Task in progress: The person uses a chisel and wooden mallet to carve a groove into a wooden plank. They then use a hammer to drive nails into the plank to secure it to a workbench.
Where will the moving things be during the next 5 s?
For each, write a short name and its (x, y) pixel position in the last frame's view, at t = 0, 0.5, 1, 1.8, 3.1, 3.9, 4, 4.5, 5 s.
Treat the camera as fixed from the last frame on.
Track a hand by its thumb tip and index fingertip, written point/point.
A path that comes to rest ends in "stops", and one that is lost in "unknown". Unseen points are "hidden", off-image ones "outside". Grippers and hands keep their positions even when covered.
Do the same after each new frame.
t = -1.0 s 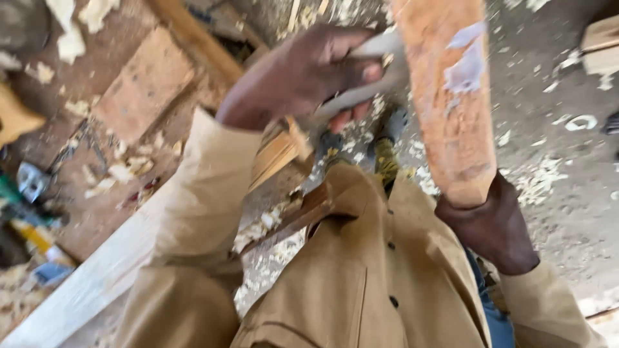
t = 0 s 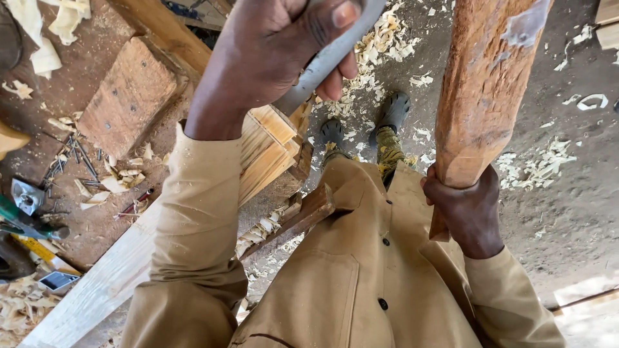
wooden mallet: (484, 92) (575, 112) (560, 105) (435, 86) (483, 81) (520, 101) (503, 105) (475, 89) (521, 91)
slotted metal plane blade (chisel): (327, 56) (342, 58) (351, 55) (321, 66) (347, 67) (331, 57) (348, 64) (347, 72) (337, 73)
left hand: (355, 13)/(344, 40) (362, 39)/(360, 45) (349, 30)/(364, 36) (355, 32)/(355, 46) (381, 43)/(389, 39) outside/(352, 15) (378, 16)/(363, 34) (386, 35)/(380, 47) (356, 62)/(364, 45)
right hand: (427, 176)/(442, 177) (497, 153)/(513, 153) (449, 148)/(461, 137) (432, 171)/(447, 131) (449, 171)/(476, 144) (441, 178)/(453, 171) (433, 183)/(442, 179) (425, 184)/(442, 182) (436, 172)/(442, 168)

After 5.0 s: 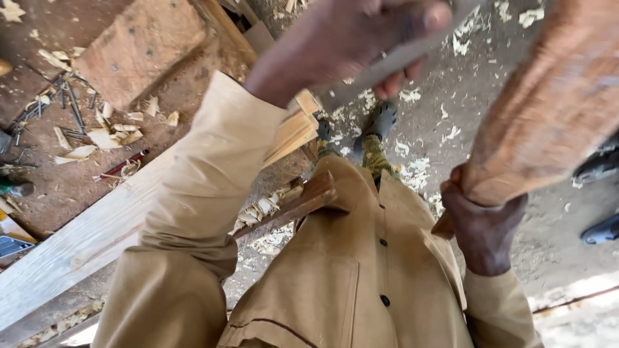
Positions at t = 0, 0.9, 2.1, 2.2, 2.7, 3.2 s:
wooden mallet: (546, 111) (437, 65) (50, 103) stops
slotted metal plane blade (chisel): (397, 60) hidden (375, 106) (391, 109) (330, 77) (277, 24)
left hand: (423, 51)/(432, 35) outside (357, 175)/(336, 149) (317, 138)/(259, 89) (295, 84)/(183, 6) (284, 78)/(158, 6)
right hand: (446, 181)/(454, 178) (403, 180)/(452, 154) (390, 134)/(376, 130) (400, 127)/(383, 126) (351, 108)/(332, 87) (295, 75)/(293, 55)

